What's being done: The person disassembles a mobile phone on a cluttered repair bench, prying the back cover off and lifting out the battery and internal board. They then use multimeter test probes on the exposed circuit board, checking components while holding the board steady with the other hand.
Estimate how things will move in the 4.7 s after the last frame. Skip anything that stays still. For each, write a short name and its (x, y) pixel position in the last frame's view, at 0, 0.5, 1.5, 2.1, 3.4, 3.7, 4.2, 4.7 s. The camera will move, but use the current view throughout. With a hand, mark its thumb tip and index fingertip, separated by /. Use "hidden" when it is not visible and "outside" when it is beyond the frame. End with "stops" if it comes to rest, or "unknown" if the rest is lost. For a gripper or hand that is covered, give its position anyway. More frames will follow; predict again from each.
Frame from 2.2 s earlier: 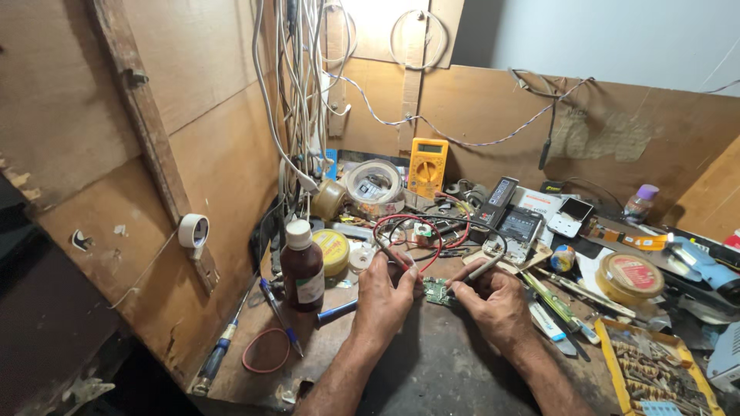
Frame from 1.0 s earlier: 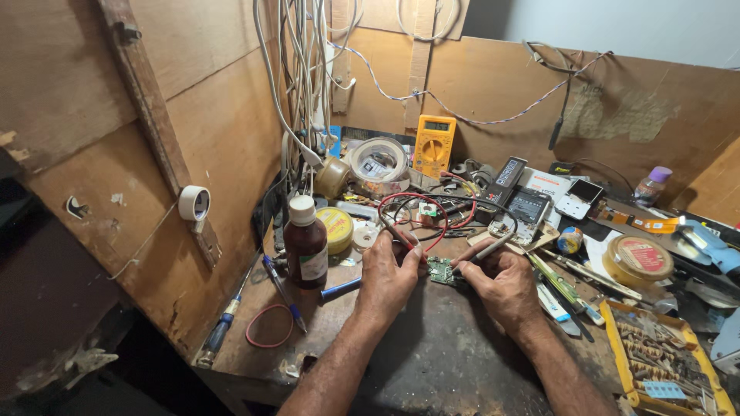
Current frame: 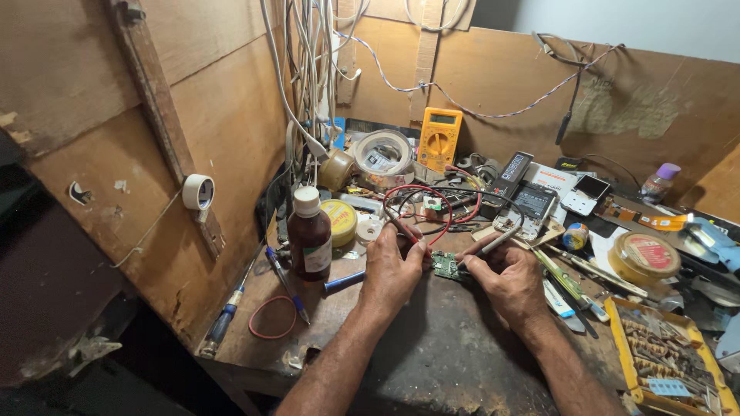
red multimeter test probe: (404, 229) (404, 227) (405, 227) (405, 228) (432, 237) (407, 198) (398, 214) (398, 214)
black multimeter test probe: (495, 243) (494, 241) (496, 242) (495, 242) (420, 221) (374, 183) (395, 189) (395, 189)
small blue screwdriver: (346, 281) (346, 281) (346, 281) (346, 281) (346, 281) (346, 281) (346, 281) (395, 282)
left hand: (420, 243)/(415, 236) (420, 242)/(415, 235) (422, 242)/(417, 237) (420, 242)/(415, 235) (448, 243)/(442, 237) (399, 185)/(404, 198) (404, 216)/(414, 216) (373, 294)/(382, 282)
right hand: (470, 259)/(464, 256) (468, 258)/(466, 254) (468, 258)/(466, 254) (468, 258)/(466, 253) (452, 260)/(442, 235) (474, 235)/(482, 220) (439, 277)/(441, 247) (468, 252)/(463, 242)

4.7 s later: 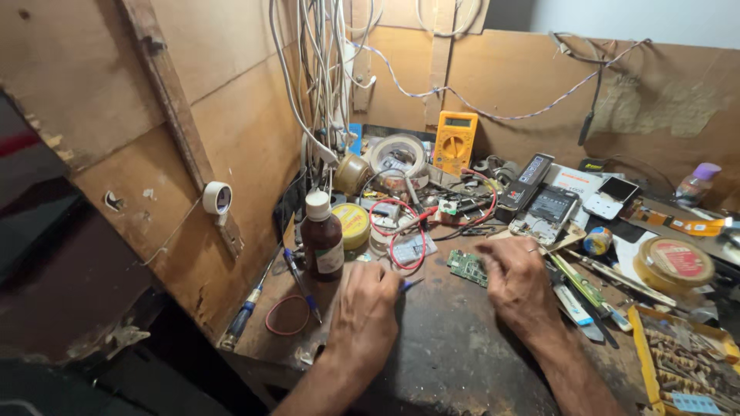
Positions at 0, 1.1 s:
left hand: (388, 296)/(397, 284) (424, 279)/(408, 269)

